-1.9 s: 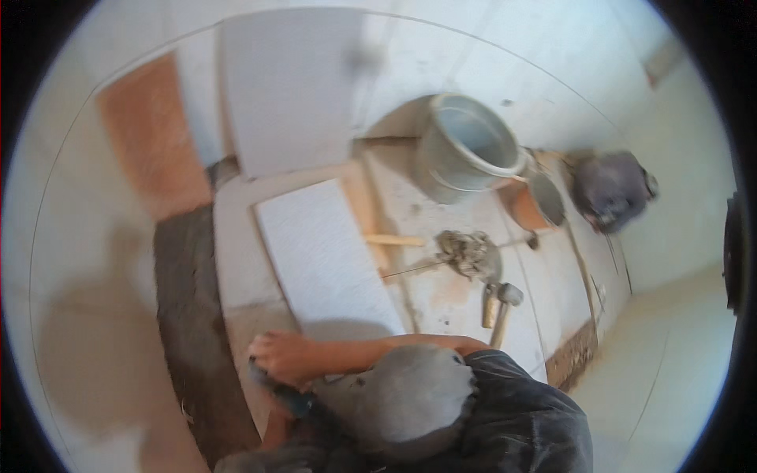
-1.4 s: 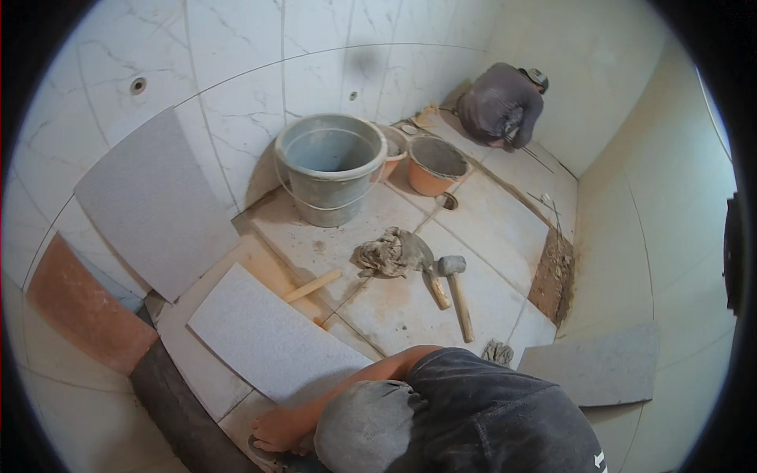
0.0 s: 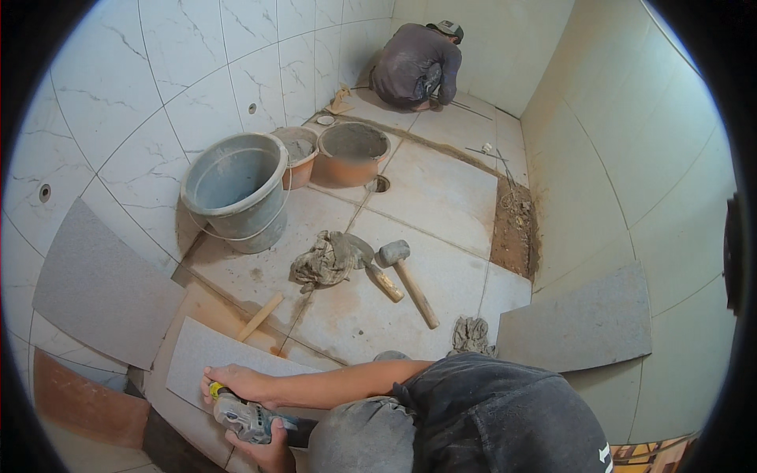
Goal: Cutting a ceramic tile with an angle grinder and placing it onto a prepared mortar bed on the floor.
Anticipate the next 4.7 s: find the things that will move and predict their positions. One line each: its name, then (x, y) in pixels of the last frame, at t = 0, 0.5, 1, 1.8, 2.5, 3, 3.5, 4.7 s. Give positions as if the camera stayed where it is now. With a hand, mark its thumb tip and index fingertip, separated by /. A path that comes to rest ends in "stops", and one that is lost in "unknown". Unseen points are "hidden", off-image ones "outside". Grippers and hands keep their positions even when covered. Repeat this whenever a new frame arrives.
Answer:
blue angle grinder with yellow disc: (260, 423) (234, 437) (231, 444) (224, 465) (218, 472) (236, 398) (292, 336) (227, 412)
light gray rectangular ceramic tile: (246, 364) (246, 364) (246, 364) (246, 364) (246, 364) (246, 364) (254, 383) (225, 425)
left hand: (268, 422)/(224, 421) (210, 441)/(202, 434) (209, 454)/(215, 428) outside/(216, 454) outside/(209, 461) (239, 428)/(236, 415) (289, 417)/(258, 427) (259, 437)/(226, 427)
right hand: (202, 367)/(209, 396) (270, 459)/(237, 429) (272, 463)/(237, 433) outside/(239, 450) outside/(226, 451) (255, 422)/(242, 391) (302, 356)/(287, 341) (249, 432)/(229, 421)

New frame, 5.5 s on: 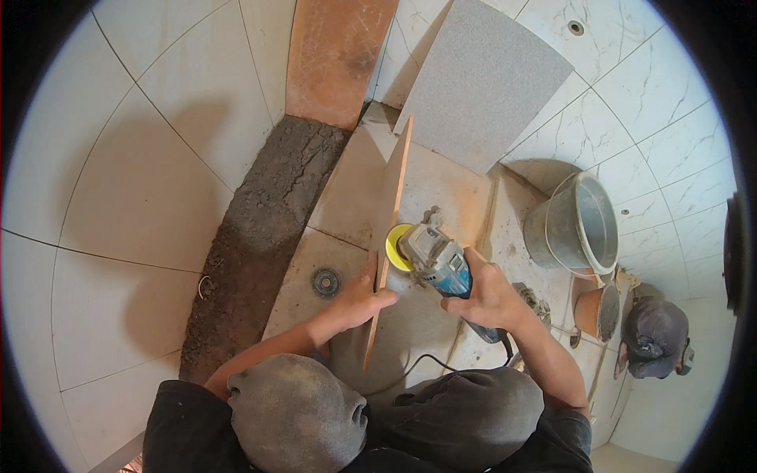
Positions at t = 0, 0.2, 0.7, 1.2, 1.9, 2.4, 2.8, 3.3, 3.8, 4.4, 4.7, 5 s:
blue angle grinder with yellow disc: (448, 272) (448, 270) (450, 217) (450, 171) (446, 137) (452, 203) (450, 245) (447, 152) (445, 154) (450, 183) (444, 142) (445, 137)
right hand: (449, 305)/(462, 271) (445, 301)/(457, 262) (442, 242)/(460, 211) (442, 192)/(458, 172) (435, 154)/(449, 145) (444, 222)/(457, 193) (446, 270)/(460, 235) (436, 169)/(449, 153) (435, 174)/(447, 160) (441, 204)/(455, 180) (434, 161)/(446, 149) (433, 153)/(444, 148)

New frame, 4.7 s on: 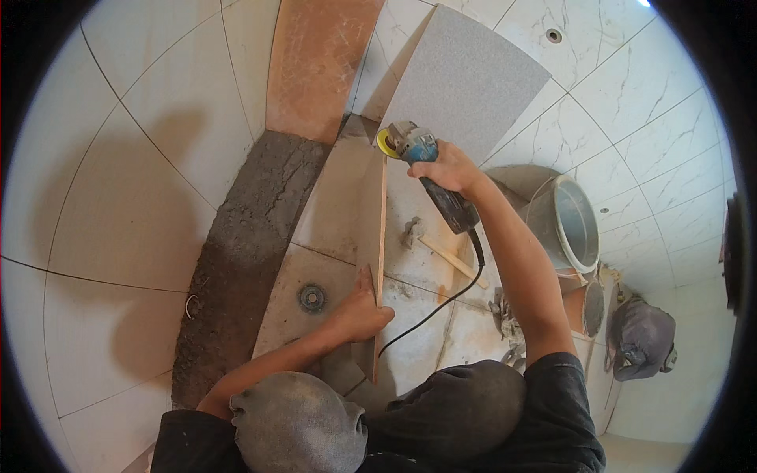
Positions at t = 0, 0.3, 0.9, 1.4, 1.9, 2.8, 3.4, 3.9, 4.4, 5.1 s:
blue angle grinder with yellow disc: (423, 155) (425, 150) (434, 209) (424, 149) (430, 205) (443, 264) (441, 281) (441, 333) (446, 360) (444, 310)
light gray rectangular ceramic tile: (374, 251) (376, 249) (377, 251) (375, 250) (376, 249) (383, 251) (375, 254) (372, 266) stops
left hand: (383, 309)/(361, 263) (388, 309)/(362, 268) (390, 310)/(364, 267) (387, 308)/(364, 266) (392, 310)/(367, 269) (386, 297)/(369, 261) (396, 170)/(378, 149) (394, 168)/(373, 142) stops
right hand: (414, 174)/(426, 162) (413, 166)/(424, 160) (425, 229)/(436, 203) (413, 166)/(423, 156) (423, 227)/(436, 201) (434, 289)/(450, 259) (436, 305)/(444, 265) (443, 356)/(451, 320) (447, 382)/(448, 339) (447, 337)/(448, 294)

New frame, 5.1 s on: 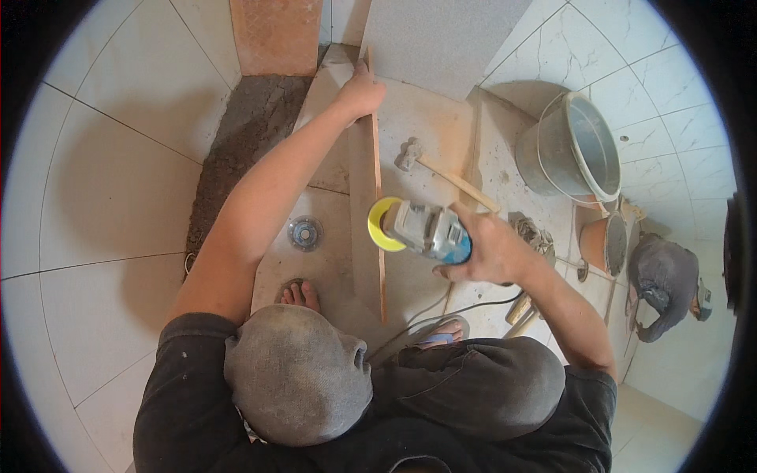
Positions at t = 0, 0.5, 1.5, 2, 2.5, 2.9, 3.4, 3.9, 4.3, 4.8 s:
blue angle grinder with yellow disc: (445, 236) (445, 198) (439, 196) (439, 233) (440, 296) (437, 282) (438, 294) (437, 285) (437, 309) (437, 209)
right hand: (450, 268)/(448, 217) (444, 229)/(447, 185) (439, 227)/(444, 186) (444, 263)/(447, 220) (450, 317)/(448, 274) (450, 306)/(449, 263) (448, 313)/(448, 269) (448, 307)/(450, 262) (450, 329)/(444, 285) (443, 240)/(444, 199)

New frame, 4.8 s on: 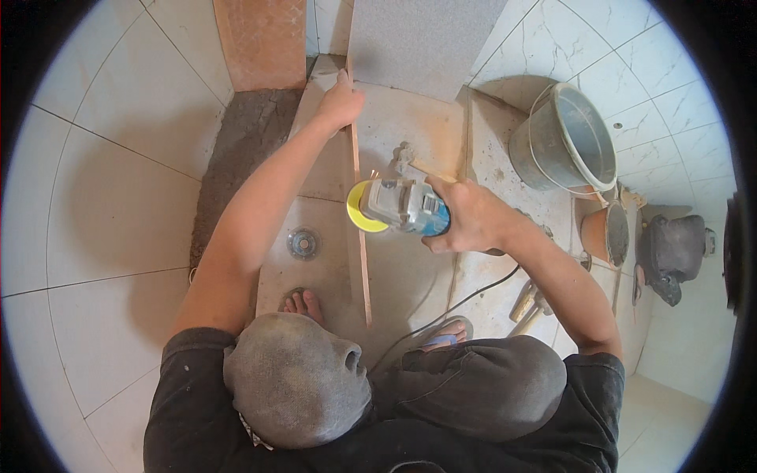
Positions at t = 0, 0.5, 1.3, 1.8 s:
blue angle grinder with yellow disc: (427, 210) (434, 297) (428, 228) (429, 216)
right hand: (434, 241)/(433, 200) (452, 314)/(440, 270) (440, 257)/(437, 217) (438, 247)/(438, 207)

